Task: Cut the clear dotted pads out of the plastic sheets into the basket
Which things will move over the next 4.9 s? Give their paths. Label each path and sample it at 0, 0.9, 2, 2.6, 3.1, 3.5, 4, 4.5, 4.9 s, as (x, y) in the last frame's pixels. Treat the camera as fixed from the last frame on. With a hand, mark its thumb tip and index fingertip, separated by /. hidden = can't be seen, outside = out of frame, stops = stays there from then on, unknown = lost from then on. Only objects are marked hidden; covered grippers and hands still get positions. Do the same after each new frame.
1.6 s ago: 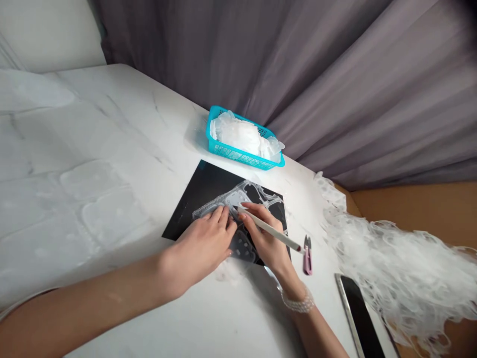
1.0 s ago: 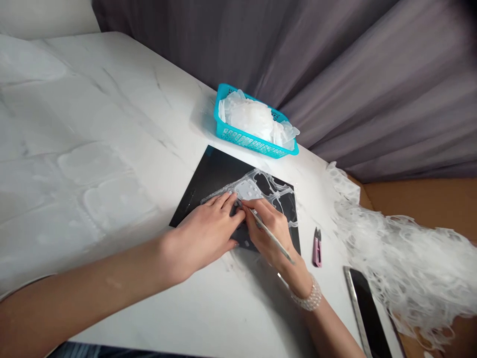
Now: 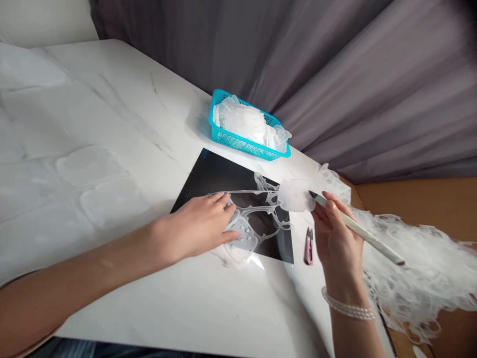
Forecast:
white pen-shaped craft knife: (356, 228) (292, 203) (311, 220) (296, 136) (279, 225) (295, 211) (263, 231) (247, 236) (246, 235)
partly cut clear plastic sheet: (250, 217) (251, 220) (268, 226) (268, 226) (256, 219) (256, 212) (253, 198) stops
clear dotted pad: (295, 196) (249, 197) (239, 195) (286, 115) hidden hidden hidden hidden hidden
left hand: (238, 230)/(233, 213) (249, 186)/(250, 195) (229, 163)/(250, 180) (240, 201)/(246, 189) (233, 218)/(235, 189) (238, 228)/(235, 194) (226, 229)/(229, 199) (226, 230)/(229, 201) (223, 233)/(226, 201)
right hand: (333, 200)/(328, 193) (275, 189)/(287, 199) (271, 185)/(293, 201) (291, 117)/(305, 126) (271, 206)/(278, 211) (287, 183)/(279, 182) (240, 210)/(234, 204) (232, 211)/(225, 216) (232, 210)/(225, 202)

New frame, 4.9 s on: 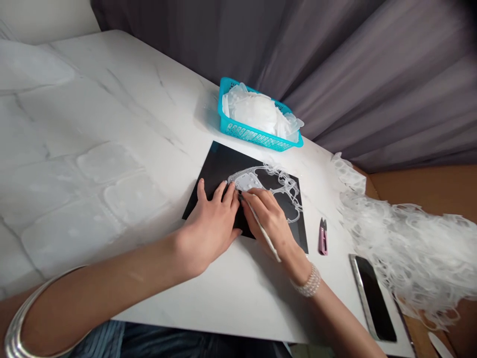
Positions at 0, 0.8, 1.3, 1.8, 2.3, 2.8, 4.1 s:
white pen-shaped craft knife: (261, 227) (375, 220) (345, 239) (289, 187) (328, 188) (353, 200) (359, 247)
partly cut clear plastic sheet: (268, 189) (268, 200) (269, 202) (269, 202) (275, 204) (275, 204) (293, 212)
clear dotted pad: (249, 182) (305, 183) (259, 205) (259, 187) (252, 181) (265, 171) hidden
left hand: (237, 225)/(238, 194) (247, 210)/(239, 197) (258, 206)/(259, 206) (263, 180)/(256, 191) (249, 161)/(257, 169) (251, 166)/(256, 162) (255, 252)/(260, 234)
right hand: (247, 203)/(238, 195) (340, 191)/(338, 183) (304, 191)/(288, 207) (273, 182)/(286, 186) (287, 173)/(305, 181) (324, 157)/(318, 181) (343, 213)/(328, 225)

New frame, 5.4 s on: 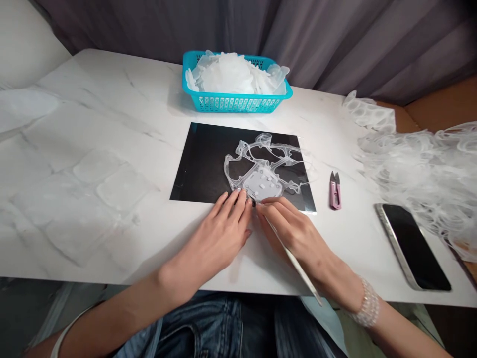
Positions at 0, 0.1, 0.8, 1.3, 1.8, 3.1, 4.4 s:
white pen-shaped craft knife: (291, 257) (288, 256) (446, 156) (453, 230) (320, 189) (337, 186) (333, 189)
partly cut clear plastic sheet: (262, 169) (262, 169) (271, 172) (277, 154) stops
clear dotted pad: (262, 184) (262, 184) (384, 151) (247, 178) (245, 181) (249, 178) (253, 183)
left hand: (249, 227)/(252, 202) (249, 227)/(251, 204) (245, 225)/(251, 199) (276, 159)/(269, 173) (264, 180)/(263, 176) (259, 158)/(268, 160) (263, 178)/(258, 179)
right hand: (267, 217)/(256, 226) (262, 211)/(252, 217) (415, 157)/(435, 141) (371, 169)/(280, 154) (267, 173)/(295, 179) (279, 168)/(307, 176) (276, 173)/(302, 180)

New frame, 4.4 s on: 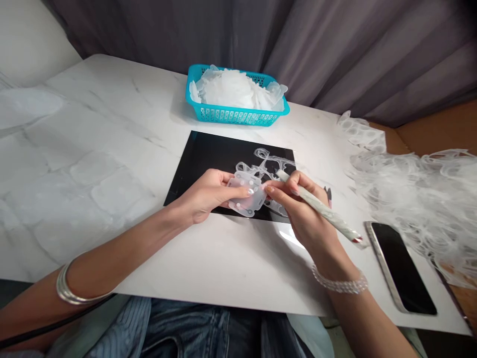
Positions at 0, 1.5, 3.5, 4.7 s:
white pen-shaped craft knife: (320, 207) (370, 222) (323, 149) hidden
partly cut clear plastic sheet: (267, 171) (280, 181) hidden hidden
clear dotted pad: (247, 194) (199, 33) hidden hidden
clear plastic sheet of eight pads: (71, 204) (71, 204) (81, 191) (64, 36)
left hand: (256, 190)/(252, 191) (215, 57)/(214, 30) (36, 201)/(62, 188) unknown
right hand: (269, 187)/(293, 196) (340, 168)/(306, 190) (292, 129)/(313, 126) unknown

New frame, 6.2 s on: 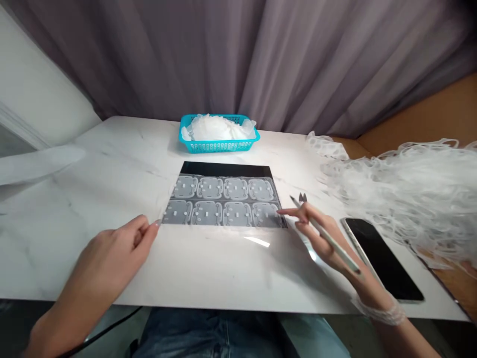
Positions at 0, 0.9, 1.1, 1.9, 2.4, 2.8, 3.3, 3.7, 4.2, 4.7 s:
white pen-shaped craft knife: (326, 236) (280, 186) (272, 189) (266, 197) (261, 198) (275, 194) (317, 192) (290, 181) (291, 183) (319, 181)
clear dotted pad: (260, 189) (260, 189) (260, 189) (260, 189) (260, 189) (260, 178) (266, 171) (249, 192) (234, 167) (236, 167)
left hand: (160, 228)/(149, 245) (249, 201)/(249, 183) (247, 200)/(248, 185) (245, 200)/(247, 186) (243, 199)/(247, 182) (243, 199)/(248, 183) (248, 160)/(253, 177) (259, 182)/(263, 183) (236, 152)/(239, 149) (233, 150)/(241, 148)
right hand: (293, 221)/(303, 225) (256, 175)/(254, 177) (251, 178)/(248, 180) (250, 184)/(246, 190) (248, 184)/(246, 178) (262, 178)/(253, 171) (278, 170)/(270, 165) (270, 161)/(277, 174) (285, 171)/(291, 175) (304, 159)/(298, 173)

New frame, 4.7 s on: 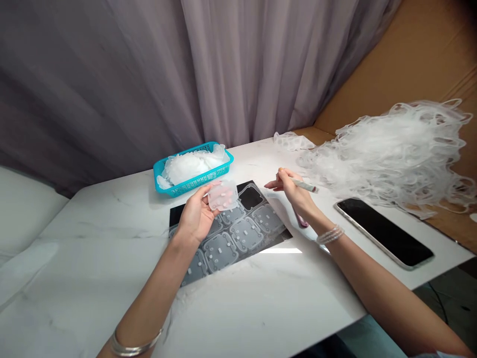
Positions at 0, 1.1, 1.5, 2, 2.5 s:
white pen-shaped craft knife: (300, 184) (310, 177) (317, 186) (285, 226) (271, 231)
right hand: (279, 169)/(279, 182) (293, 159)/(279, 170) (286, 172)/(284, 174) (257, 218)/(255, 224) (250, 220)/(249, 227)

